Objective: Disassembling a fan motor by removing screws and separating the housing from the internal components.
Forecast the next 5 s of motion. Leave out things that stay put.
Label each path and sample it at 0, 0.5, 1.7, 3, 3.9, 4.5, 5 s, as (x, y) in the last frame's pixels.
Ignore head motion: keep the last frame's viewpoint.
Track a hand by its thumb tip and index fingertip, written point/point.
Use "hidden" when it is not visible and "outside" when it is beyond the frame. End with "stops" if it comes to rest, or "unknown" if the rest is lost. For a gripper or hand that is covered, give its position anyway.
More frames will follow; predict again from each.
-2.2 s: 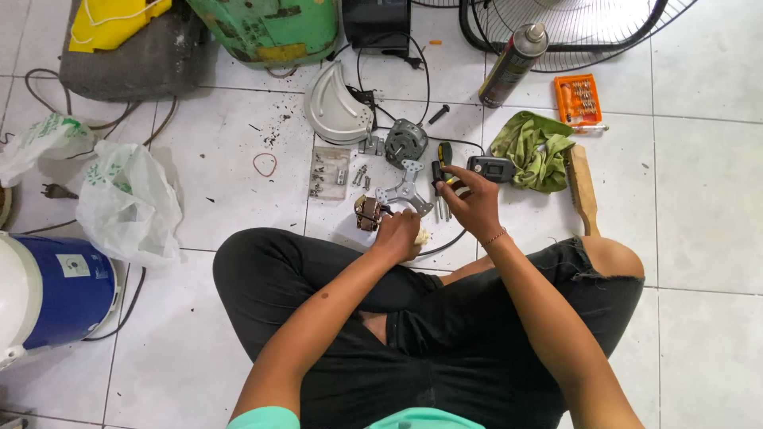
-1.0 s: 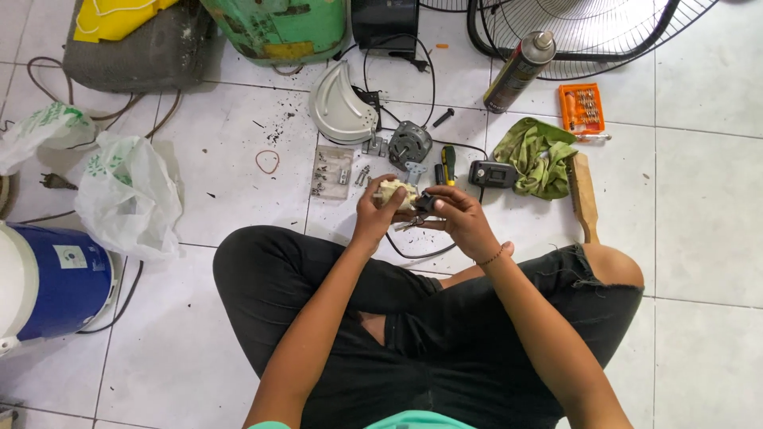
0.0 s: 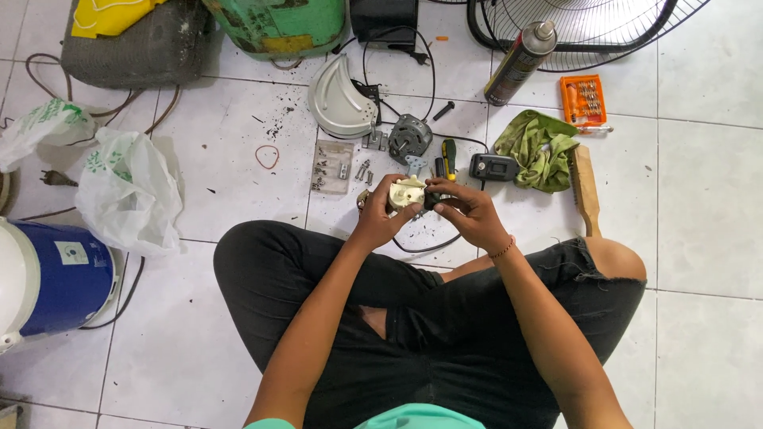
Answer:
cream plastic gearbox: (407, 193) (406, 193) (401, 202) (395, 205) (392, 198) (394, 197) (398, 199)
yellow and black screwdriver: (449, 164) (449, 164) (449, 164) (449, 164) (449, 168) (457, 148) (478, 174)
right hand: (436, 207)/(430, 188) (434, 207)/(428, 189) (426, 219)/(420, 203) (421, 215)/(421, 193) (446, 181)/(455, 174) (460, 156)/(467, 147) (462, 186)/(464, 166)

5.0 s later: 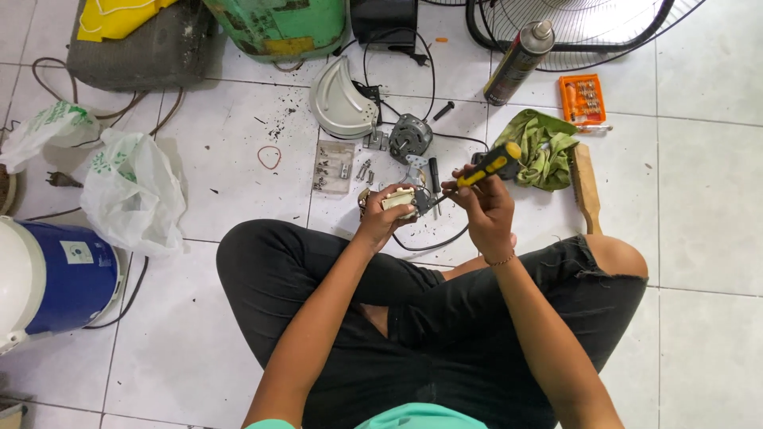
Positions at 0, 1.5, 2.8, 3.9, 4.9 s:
cream plastic gearbox: (398, 200) (403, 207) (404, 209) (383, 181) (375, 180)
small black capacitor: (422, 201) (424, 210) (425, 216) (388, 205) (378, 205)
yellow and black screwdriver: (477, 174) (449, 180) (457, 180) (459, 179) (449, 193)
left hand: (416, 207)/(413, 185) (417, 218)/(415, 198) (418, 218)/(412, 199) (378, 180)/(381, 183) (370, 178)/(372, 184)
right hand: (461, 187)/(463, 167) (433, 201)/(436, 179) (442, 193)/(493, 144) (474, 185)/(482, 161) (462, 201)/(464, 187)

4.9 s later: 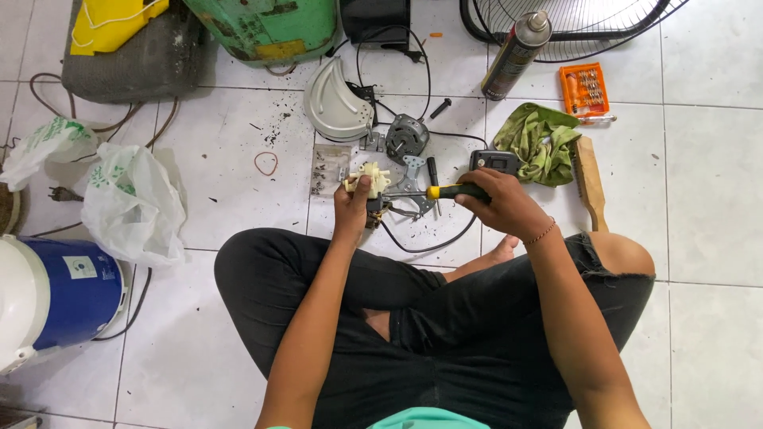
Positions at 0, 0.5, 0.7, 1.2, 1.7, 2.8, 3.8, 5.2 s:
cream plastic gearbox: (371, 180) (373, 181) (371, 182) (375, 186) (361, 189) (363, 188) (363, 186) (405, 196)
yellow and black screwdriver: (442, 192) (442, 191) (440, 199) (443, 206) (426, 216) (427, 218) (430, 215) (439, 201)
left hand: (365, 178)/(369, 184) (371, 178)/(373, 188) (370, 176)/(372, 190) (373, 178)/(374, 196) (366, 174)/(360, 194) (370, 174)/(368, 193) (373, 182)/(368, 188) (420, 207)/(402, 186)
right hand: (457, 199)/(458, 185) (453, 207)/(453, 178) (450, 211)/(448, 193) (447, 215)/(443, 199) (428, 225)/(426, 210) (428, 222)/(429, 210) (431, 224)/(435, 209) (409, 216)/(409, 175)

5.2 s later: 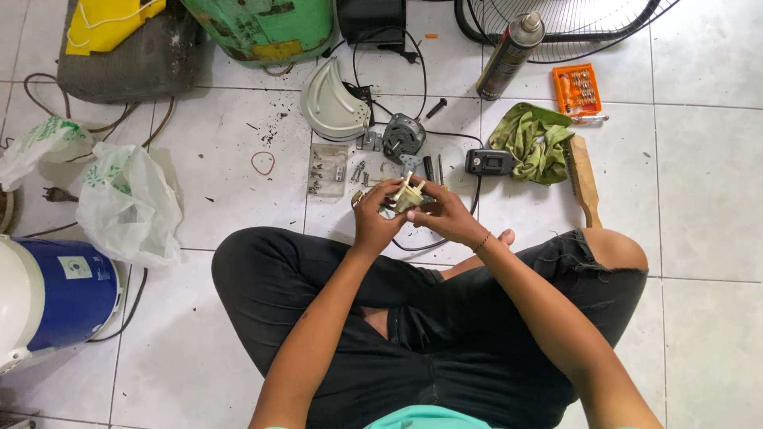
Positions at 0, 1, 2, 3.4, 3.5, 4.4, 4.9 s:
cream plastic gearbox: (407, 197) (450, 178) (504, 191) (498, 193) stops
left hand: (421, 208)/(402, 188) (360, 174)/(361, 170) (344, 173)/(340, 166) (357, 194)/(355, 201) (351, 197)/(346, 203) (265, 165)/(272, 167) (287, 165)/(295, 169)
right hand: (409, 217)/(409, 177) (463, 189)/(454, 161) (503, 193)/(514, 187) (400, 234)/(401, 210) (403, 232)/(404, 210) (409, 142)/(417, 123) (425, 149)/(434, 134)

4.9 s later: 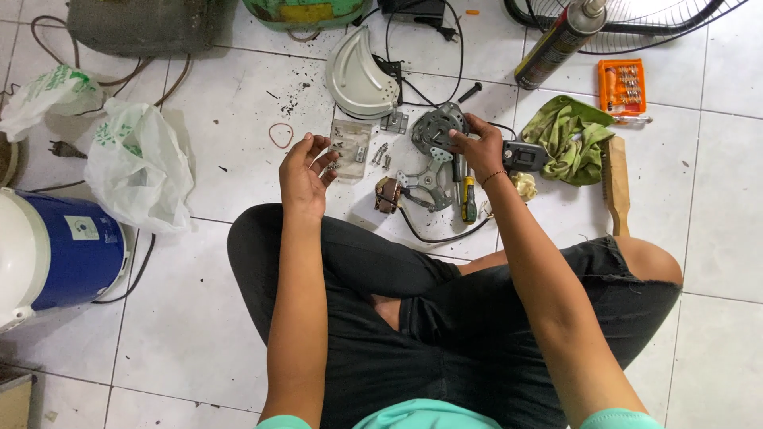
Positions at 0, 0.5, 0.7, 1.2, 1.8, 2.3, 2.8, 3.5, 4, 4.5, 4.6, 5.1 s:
grey motor housing with rotor and shaft: (441, 127) (463, 119) (468, 115) (474, 121) (428, 177) (435, 189) (437, 191) stops
left hand: (309, 136)/(317, 141) (327, 137)/(335, 142) (335, 138)/(343, 142) (419, 170)/(416, 153) (427, 205)/(427, 148) (392, 202)/(435, 159) (415, 201)/(439, 163) (442, 212)/(442, 159) (445, 235)/(442, 159) (441, 241)/(444, 168) (442, 239)/(445, 169) (441, 235)/(433, 159)
right hand: (452, 130)/(463, 115) (474, 123)/(480, 112) (480, 121)/(484, 112) (480, 135)/(489, 118) (443, 218)/(450, 215) (432, 216)/(447, 178) (438, 214)/(446, 179) (436, 214)/(446, 176) (446, 209)/(455, 180) stops

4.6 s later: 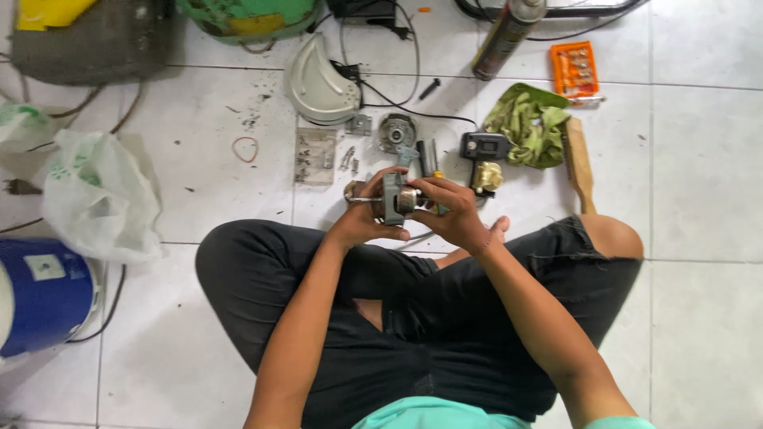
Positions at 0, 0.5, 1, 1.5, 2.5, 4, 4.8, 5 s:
grey motor housing with rotor and shaft: (398, 199) (394, 196) (378, 188) (388, 189) (386, 181) (396, 192) stops
left hand: (408, 237)/(404, 168) (406, 234)/(391, 159) (394, 207)/(382, 160) (415, 237)/(379, 153) (392, 204)/(380, 165) (408, 230)/(388, 156) (396, 223)/(381, 160) (404, 222)/(387, 159)
right hand: (404, 213)/(410, 179) (407, 212)/(408, 178) (405, 200)/(402, 180) (411, 192)/(407, 180) (415, 187)/(410, 181) (431, 186)/(422, 180) (429, 185)/(421, 179) (425, 183)/(418, 178)

